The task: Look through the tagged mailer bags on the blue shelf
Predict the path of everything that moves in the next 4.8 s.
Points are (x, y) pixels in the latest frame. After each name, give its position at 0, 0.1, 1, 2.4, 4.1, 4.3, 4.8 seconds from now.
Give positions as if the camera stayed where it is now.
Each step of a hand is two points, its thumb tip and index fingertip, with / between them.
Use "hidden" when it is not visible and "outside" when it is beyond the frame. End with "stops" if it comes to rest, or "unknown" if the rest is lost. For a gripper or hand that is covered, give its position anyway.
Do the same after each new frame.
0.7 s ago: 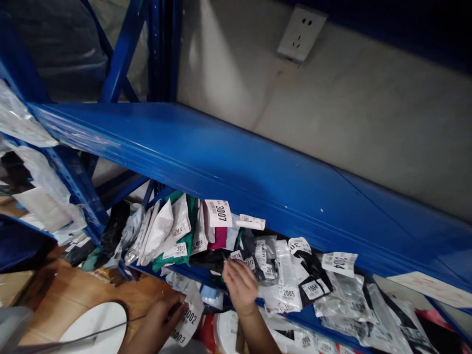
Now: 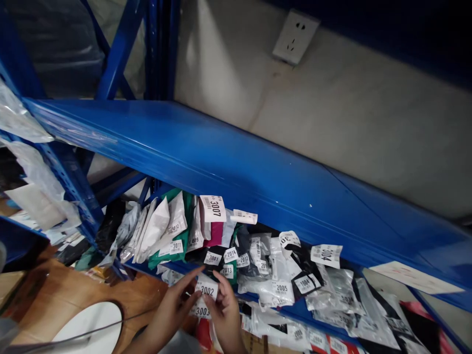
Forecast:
white label backing sheet: (204, 300) (206, 301) (229, 262) (223, 258) (223, 256) (220, 263) (215, 292)
white 3003 sticker: (202, 311) (203, 311) (227, 266) (223, 249) (219, 231) stops
left hand: (202, 289)/(202, 266) (205, 295)/(206, 283) (228, 258)/(226, 270) (221, 248)/(219, 259) (212, 250)/(217, 244) (208, 252)/(215, 241) (214, 274)/(215, 274)
right hand: (206, 293)/(209, 274) (209, 292)/(208, 289) (239, 245)/(239, 247) (225, 247)/(226, 245) (224, 222)/(221, 225) (216, 229)/(216, 232) (218, 242)/(221, 229)

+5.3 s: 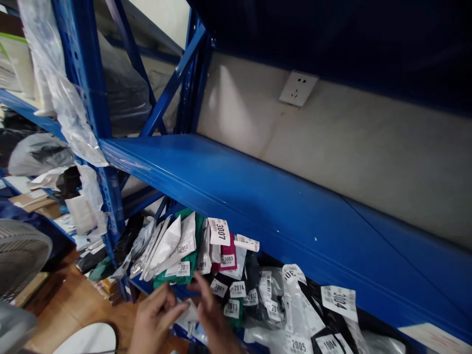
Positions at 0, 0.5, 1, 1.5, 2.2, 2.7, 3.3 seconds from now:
white label backing sheet: (189, 314) (271, 270) (350, 228) stops
white 3011 sticker: (179, 268) (179, 268) (179, 268) (178, 274) (177, 280) (178, 280) (178, 276)
left hand: (184, 301)/(173, 314) (181, 253)/(184, 242) (175, 264)/(182, 260) (172, 275)/(187, 258) (176, 288)/(186, 267) (169, 286)/(178, 273) (169, 282)/(180, 263)

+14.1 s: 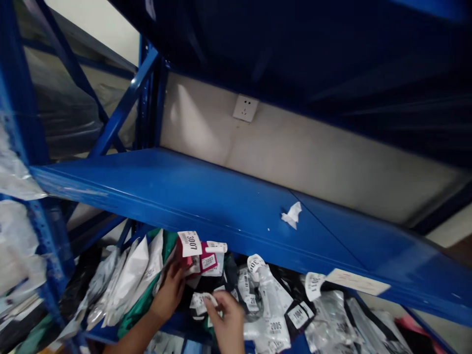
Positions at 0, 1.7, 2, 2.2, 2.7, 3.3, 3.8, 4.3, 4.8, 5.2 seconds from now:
white 3008 sticker: (202, 302) (288, 276) stops
green mailer bag: (151, 290) hidden hidden hidden (161, 271) (157, 289) (156, 291) (159, 286) (163, 280) (161, 281)
right hand: (206, 297)/(209, 304) (218, 248)/(224, 254) (222, 251)/(231, 253) (225, 257)/(233, 257) (251, 275)/(238, 257) (225, 295)/(226, 290) unknown

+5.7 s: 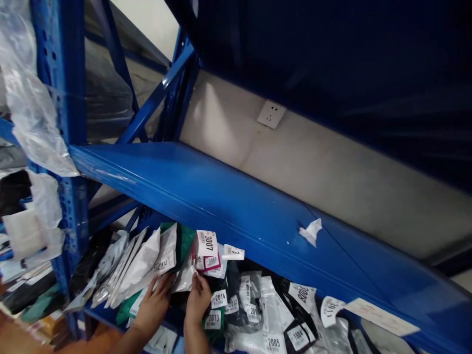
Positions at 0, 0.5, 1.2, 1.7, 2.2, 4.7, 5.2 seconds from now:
white 3009 sticker: (193, 276) (284, 281) (269, 271) stops
curled white number sticker: (233, 253) (233, 253) (234, 252) (235, 255) (235, 253) hidden (183, 273)
green mailer bag: (164, 277) (172, 269) (161, 286) (161, 286) (160, 284) (161, 276) hidden
left hand: (164, 292)/(174, 285) (185, 293)/(191, 283) (228, 274)/(236, 256) (200, 306)/(207, 301) (166, 304)/(175, 290) (185, 281)/(180, 272) unknown
right hand: (196, 270)/(191, 273) (269, 290)/(275, 296) (239, 267)/(234, 266) (235, 260)/(237, 263) (230, 261)/(235, 265) (181, 275)/(176, 273) (185, 274)/(183, 263)

